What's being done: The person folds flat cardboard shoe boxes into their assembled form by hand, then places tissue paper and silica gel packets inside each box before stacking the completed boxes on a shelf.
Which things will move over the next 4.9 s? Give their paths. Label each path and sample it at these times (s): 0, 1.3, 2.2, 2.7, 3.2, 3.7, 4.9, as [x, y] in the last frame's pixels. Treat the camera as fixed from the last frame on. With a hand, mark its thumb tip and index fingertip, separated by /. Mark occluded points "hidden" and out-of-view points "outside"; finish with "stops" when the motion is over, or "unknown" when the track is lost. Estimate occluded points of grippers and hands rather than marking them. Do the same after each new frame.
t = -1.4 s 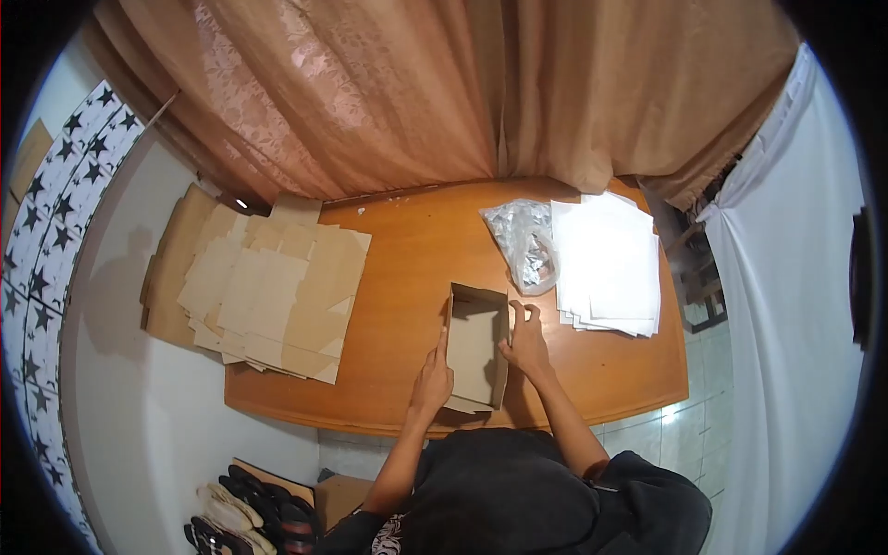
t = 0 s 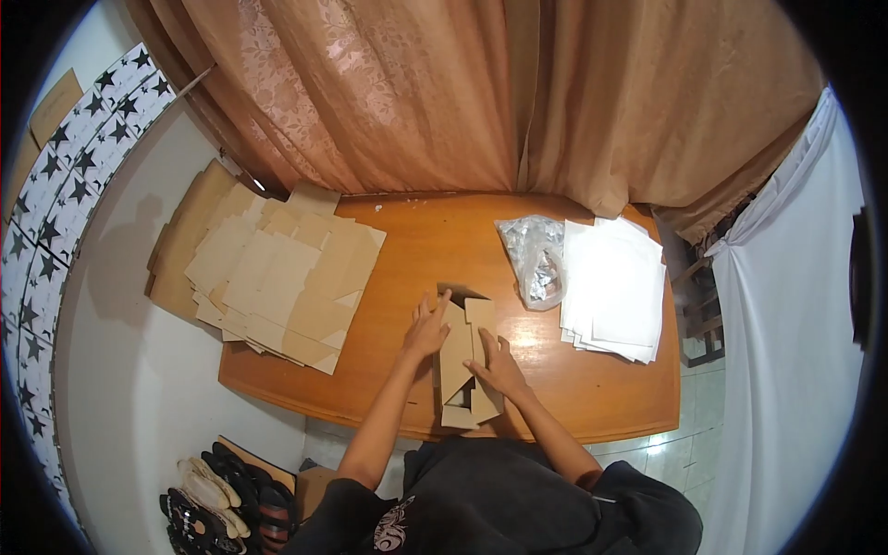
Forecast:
left hand: [451, 326]/[446, 290] [412, 326]/[401, 310] [429, 359]/[422, 325] [448, 363]/[438, 333] [441, 358]/[439, 336] [446, 372]/[442, 350] [450, 359]/[408, 334]
right hand: [467, 365]/[485, 330] [499, 356]/[506, 333] [527, 346]/[520, 341] [510, 379]/[519, 342] [513, 377]/[511, 353] [507, 376]/[508, 351] [511, 362]/[542, 339]

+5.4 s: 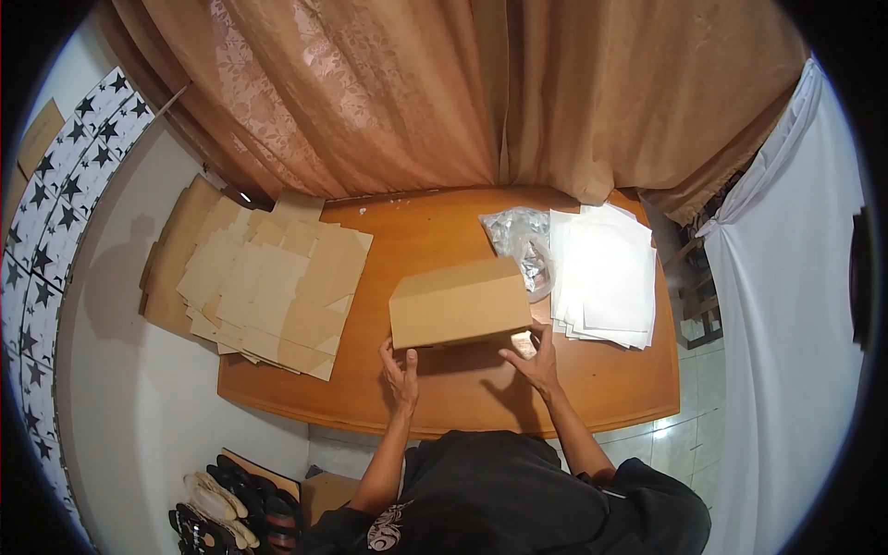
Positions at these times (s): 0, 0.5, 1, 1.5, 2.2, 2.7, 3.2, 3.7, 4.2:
brown cardboard shoe box: [459, 305] [464, 339] [465, 330] [482, 328] [490, 322] [474, 362] [474, 351] [476, 330] [473, 319]
left hand: [418, 350]/[394, 339] [416, 374]/[409, 370] [389, 332]/[407, 339] [439, 346]/[452, 351] [448, 309]/[439, 296] [418, 361]/[420, 355] [434, 339]/[423, 311] [447, 380]/[429, 353] [591, 348]/[590, 340]
right hand: [504, 350]/[527, 325] [522, 361]/[529, 353] [511, 356]/[520, 339] [525, 352]/[537, 354] [527, 356]/[541, 340] [532, 363]/[535, 361] [508, 363]/[528, 343] [515, 371]/[543, 347] [608, 355]/[615, 339]

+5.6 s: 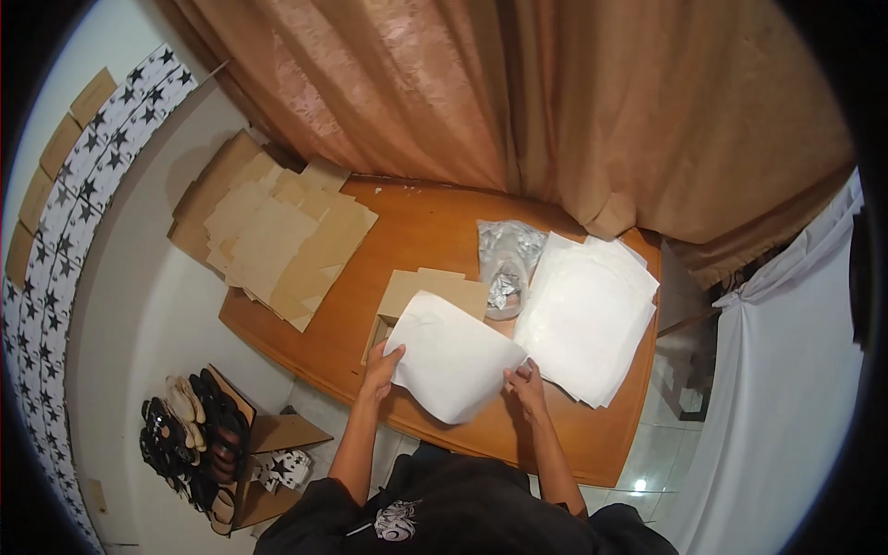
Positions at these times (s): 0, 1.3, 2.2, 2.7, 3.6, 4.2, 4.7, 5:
white tissue paper sheet: [452, 357] [414, 351] [425, 358] [420, 355] [405, 348] stops
small silica gel packet: hidden hidden hidden hidden [500, 322] [494, 316] [445, 352] [426, 366]
left hand: [405, 347]/[408, 341] [391, 358]/[398, 341] [397, 372]/[414, 334] [403, 377]/[414, 333] [486, 324]/[486, 319] [493, 315]/[490, 309] [433, 345]/[434, 346] [381, 329]/[383, 327]
right hand: [506, 371]/[529, 361] [439, 365]/[440, 341] [456, 367]/[459, 343] [447, 361]/[452, 339] [501, 318]/[504, 310] [501, 308]/[506, 301] [441, 349]/[440, 344] [455, 344]/[452, 333]

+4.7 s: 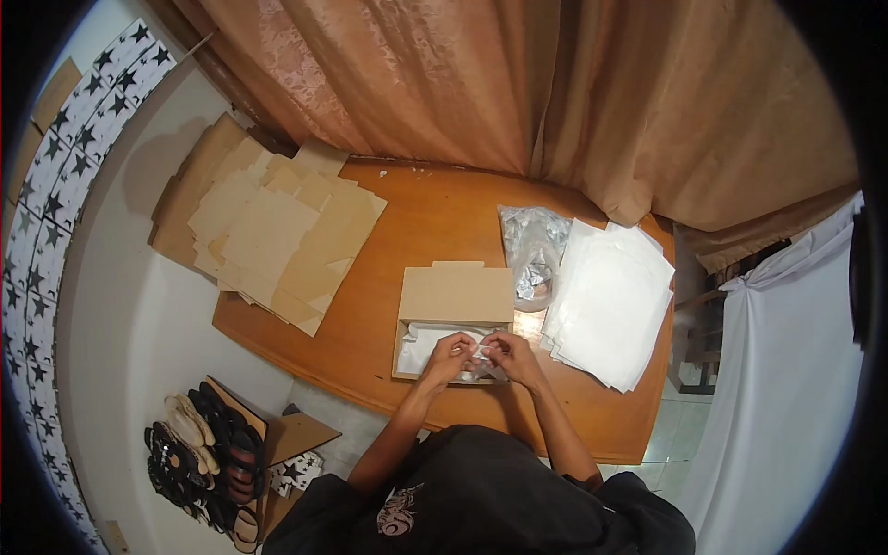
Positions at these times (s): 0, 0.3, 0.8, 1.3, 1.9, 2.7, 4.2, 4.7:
brown cardboard shoe box: [454, 319] [454, 319] [451, 322] [440, 349] [439, 348] [440, 345] [426, 369] [288, 355]
small silica gel packet: [479, 350] [458, 365] [458, 365] hidden hidden hidden hidden hidden
left hand: [475, 347]/[475, 348] [413, 332]/[413, 329] [396, 300]/[392, 297] [382, 324]/[383, 319] [395, 363]/[381, 335] [409, 378]/[415, 372] [443, 418]/[422, 408] [323, 422]/[302, 404]
right hand: [485, 351]/[483, 346] [495, 342]/[489, 331] [502, 308]/[524, 298] [504, 347]/[514, 339] [444, 385]/[460, 355] [453, 386]/[462, 372] [474, 394]/[476, 373] [371, 399]/[362, 350]

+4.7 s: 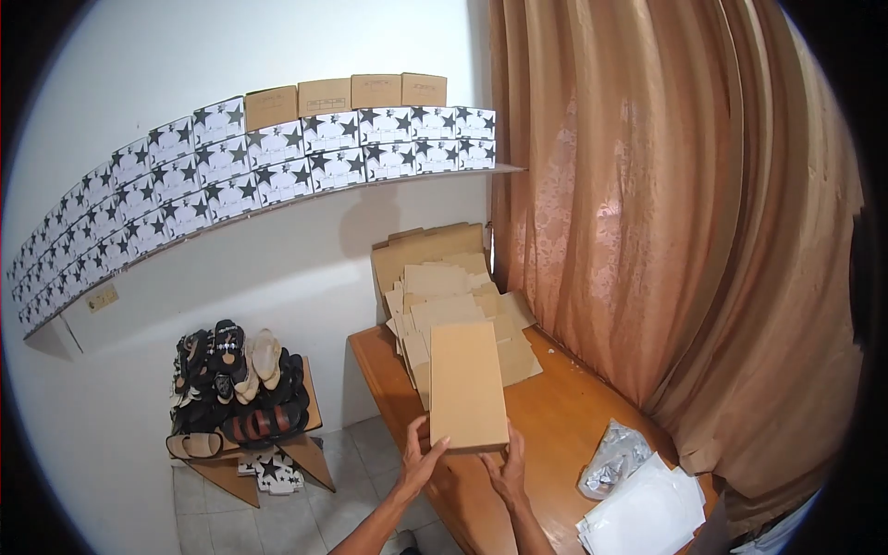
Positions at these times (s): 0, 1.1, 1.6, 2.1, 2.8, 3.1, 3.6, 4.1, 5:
brown cardboard shoe box: [466, 387] [443, 140] [473, 101] [473, 95] [464, 99] hidden hidden hidden hidden
brown cardboard shoe box: [499, 355] [499, 355] [499, 355] [499, 355] [499, 355] [499, 355] [467, 357] [468, 361] [476, 349]
left hand: [447, 438]/[430, 423] [432, 183]/[420, 151] [456, 122]/[451, 105] [456, 106]/[450, 89] [468, 126]/[464, 117] [469, 237]/[468, 233] [438, 388]/[446, 378] [435, 398]/[445, 383] [468, 344]/[479, 338]
right hand: [480, 454]/[508, 420] [461, 188]/[483, 171] [482, 123]/[505, 113] [481, 109]/[503, 102] [470, 122]/[482, 112] [481, 224]/[487, 220] [457, 402]/[459, 402] [458, 392]/[462, 398] [450, 359]/[476, 346]

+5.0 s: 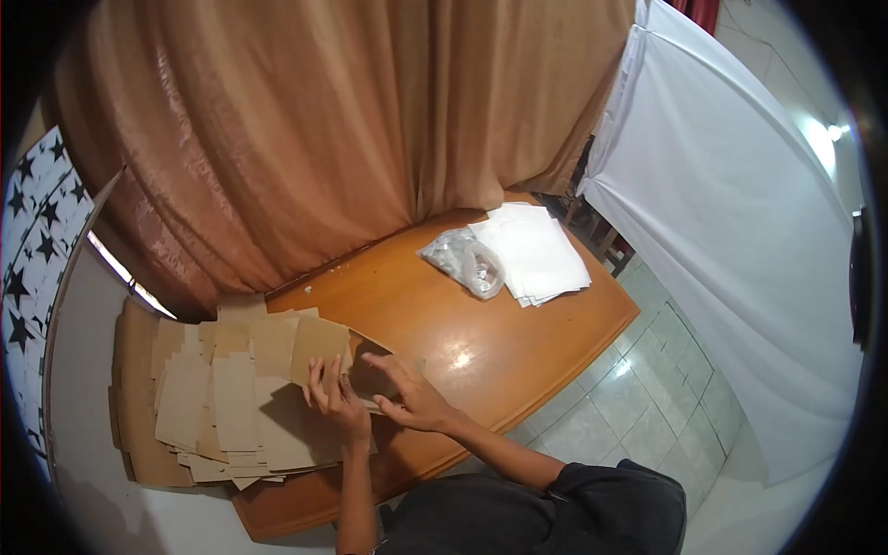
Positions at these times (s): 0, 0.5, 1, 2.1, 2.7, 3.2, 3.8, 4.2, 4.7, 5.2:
brown cardboard shoe box: [347, 368] [506, 362] [546, 327] [482, 344] [477, 343] [478, 341] [481, 344] [476, 340] stops
left hand: [342, 377]/[334, 358] [502, 337]/[489, 329] [537, 363]/[511, 340] [468, 361]/[448, 342] [472, 364]/[449, 344] [485, 357]/[456, 338] [488, 354]/[462, 340] [486, 348]/[457, 336] stops
right hand: [377, 405]/[366, 362] [549, 357]/[548, 341] [581, 309]/[576, 302] [495, 321]/[495, 300] [481, 317]/[482, 292] [475, 318]/[479, 290] [478, 327]/[480, 300] [494, 351]/[491, 315] [494, 351]/[490, 311] [515, 381]/[486, 330]

